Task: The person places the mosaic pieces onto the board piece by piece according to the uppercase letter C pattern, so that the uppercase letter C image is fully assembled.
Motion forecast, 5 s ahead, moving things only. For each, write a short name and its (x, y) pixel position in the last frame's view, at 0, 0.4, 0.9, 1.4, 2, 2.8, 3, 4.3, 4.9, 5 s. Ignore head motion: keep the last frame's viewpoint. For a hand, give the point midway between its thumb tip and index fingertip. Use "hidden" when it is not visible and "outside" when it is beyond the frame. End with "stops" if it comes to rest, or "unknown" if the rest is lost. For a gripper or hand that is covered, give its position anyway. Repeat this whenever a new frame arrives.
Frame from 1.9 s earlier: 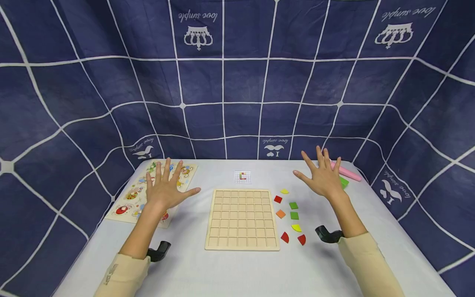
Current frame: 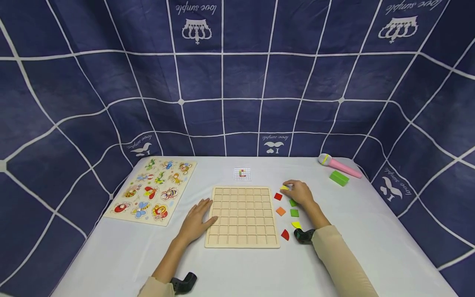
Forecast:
yellow quarter-circle tile: (284, 188) (284, 188) (287, 188) (290, 187) (290, 187) (258, 182) (252, 189) (249, 197) stops
right hand: (281, 189) (281, 190) (282, 190) (290, 189) (289, 189) (255, 185) (249, 191) (268, 193) (277, 198) (274, 195)

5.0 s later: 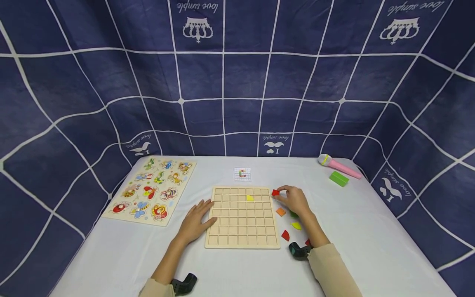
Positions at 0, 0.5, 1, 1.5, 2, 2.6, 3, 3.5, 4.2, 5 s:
red square tile: (275, 193) (248, 189) (242, 197) stops
right hand: (274, 196) (247, 191) (240, 198) (240, 198) (260, 199) (293, 228) stops

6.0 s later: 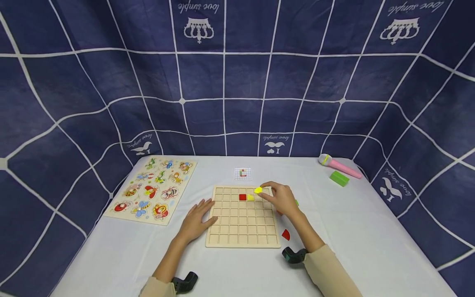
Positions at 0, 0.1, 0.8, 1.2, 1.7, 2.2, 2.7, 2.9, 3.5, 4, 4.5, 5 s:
yellow quarter-circle tile: (258, 190) (250, 187) (235, 196) stops
green square tile: (296, 203) (296, 203) (296, 203) (296, 203) (296, 203) (296, 203) (294, 203) (294, 203) (290, 194) (264, 187) (237, 195) (235, 203)
right hand: (258, 193) (249, 190) (233, 197) (233, 199) (238, 195) (279, 192) (296, 204) (295, 205) (292, 197) (264, 190) (237, 198) (233, 206)

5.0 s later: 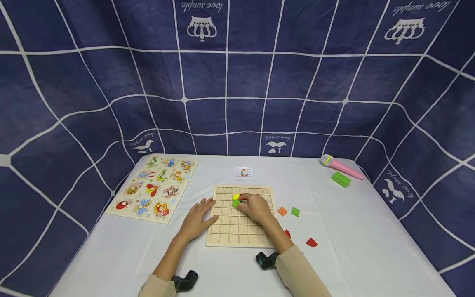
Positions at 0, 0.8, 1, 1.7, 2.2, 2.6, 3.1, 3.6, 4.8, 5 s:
green square tile: (295, 212) (295, 212) (295, 212) (296, 211) (295, 210) (273, 201) (242, 209) (236, 210) stops
right hand: (234, 205) (235, 206) (244, 206) (294, 213) (295, 213) (273, 206) (241, 212) (233, 213) (246, 217) (264, 219)

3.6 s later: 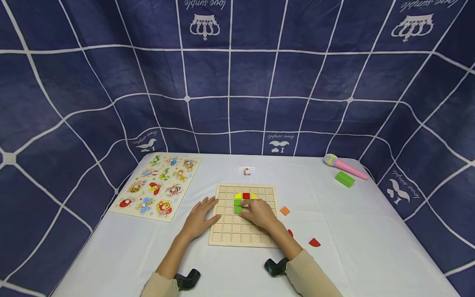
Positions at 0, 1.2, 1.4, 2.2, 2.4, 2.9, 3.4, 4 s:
red quarter-circle tile: (315, 243) (315, 243) (315, 242) (314, 240) (307, 230) (299, 222) (297, 220) (252, 218)
right hand: (236, 213) (249, 217) (266, 218) (312, 243) (305, 235) (298, 227) (296, 225) (251, 223)

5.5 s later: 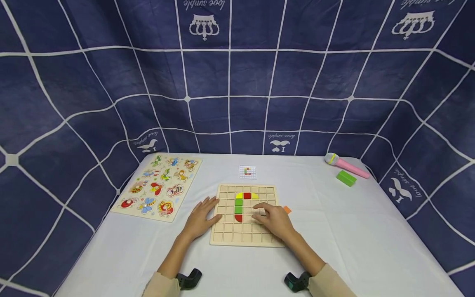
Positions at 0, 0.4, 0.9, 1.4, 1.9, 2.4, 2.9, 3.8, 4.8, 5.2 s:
orange square tile: (287, 210) (287, 210) (286, 211) (288, 209) (261, 209) (247, 218) stops
red quarter-circle tile: (291, 234) (291, 234) (291, 234) (291, 234) (291, 234) hidden hidden (291, 234) (288, 222) (288, 222)
right hand: (251, 215) (279, 212) (285, 215) (289, 213) (261, 212) (246, 220) (249, 220) (291, 237) (286, 226) (286, 226)

